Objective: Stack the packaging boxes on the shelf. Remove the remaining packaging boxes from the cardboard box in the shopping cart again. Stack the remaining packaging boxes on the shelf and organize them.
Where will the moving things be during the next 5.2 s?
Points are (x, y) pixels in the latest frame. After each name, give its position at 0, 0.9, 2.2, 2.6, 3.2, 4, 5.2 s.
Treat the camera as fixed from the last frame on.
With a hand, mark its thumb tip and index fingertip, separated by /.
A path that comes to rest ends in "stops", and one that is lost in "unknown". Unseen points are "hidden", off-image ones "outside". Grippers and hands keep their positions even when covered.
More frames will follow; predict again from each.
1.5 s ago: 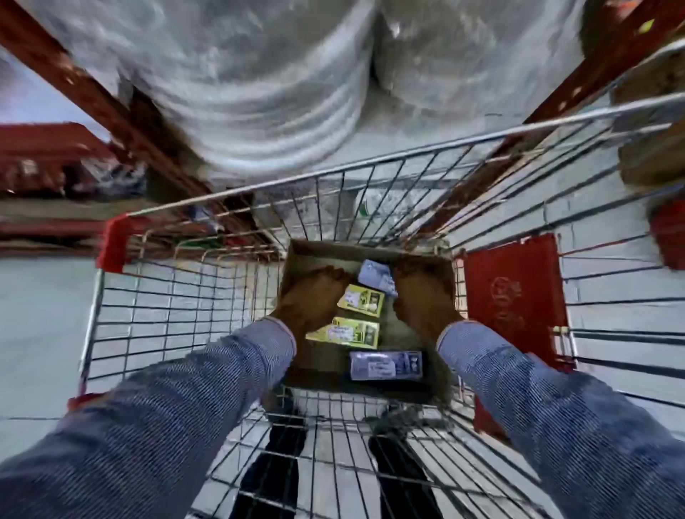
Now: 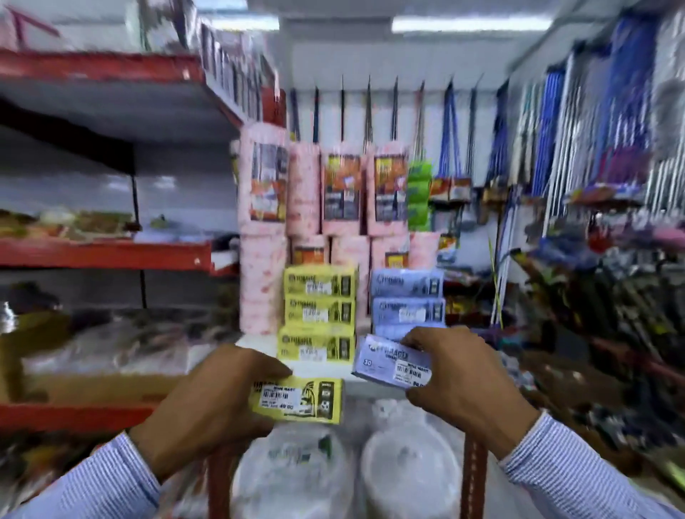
yellow packaging box: (296, 399) (320, 311) hidden hidden hidden (316, 315) (316, 315)
blue packaging box: (393, 363) (403, 313) hidden hidden hidden (409, 319) (409, 319)
yellow packaging box: outside outside outside outside outside outside (320, 282)
blue packaging box: outside outside outside outside outside outside (409, 283)
left hand: (273, 426)/(292, 374) (311, 322)/(318, 294) outside outside outside outside/(297, 514) (309, 293)/(316, 263)
right hand: (413, 386)/(403, 350) (416, 324)/(404, 298) outside outside outside outside (421, 295)/(419, 281)

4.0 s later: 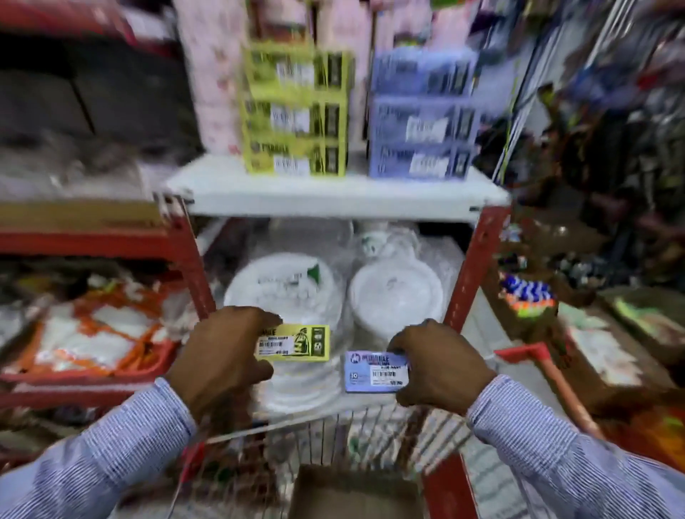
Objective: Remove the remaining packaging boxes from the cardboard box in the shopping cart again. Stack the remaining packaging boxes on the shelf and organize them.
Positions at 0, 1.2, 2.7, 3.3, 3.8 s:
yellow packaging box: (289, 342) (292, 42) (289, 57) stops
blue packaging box: (380, 371) (430, 50) (433, 67) stops
left hand: (266, 374)/(280, 323) (277, 67)/(286, 11) (332, 84)/outside (399, 88)/(399, 45) (365, 129)/(404, 37)
right hand: (400, 396)/(396, 361) (444, 73)/(445, 49) (406, 75)/outside (456, 106)/(464, 9) (450, 96)/(462, 14)

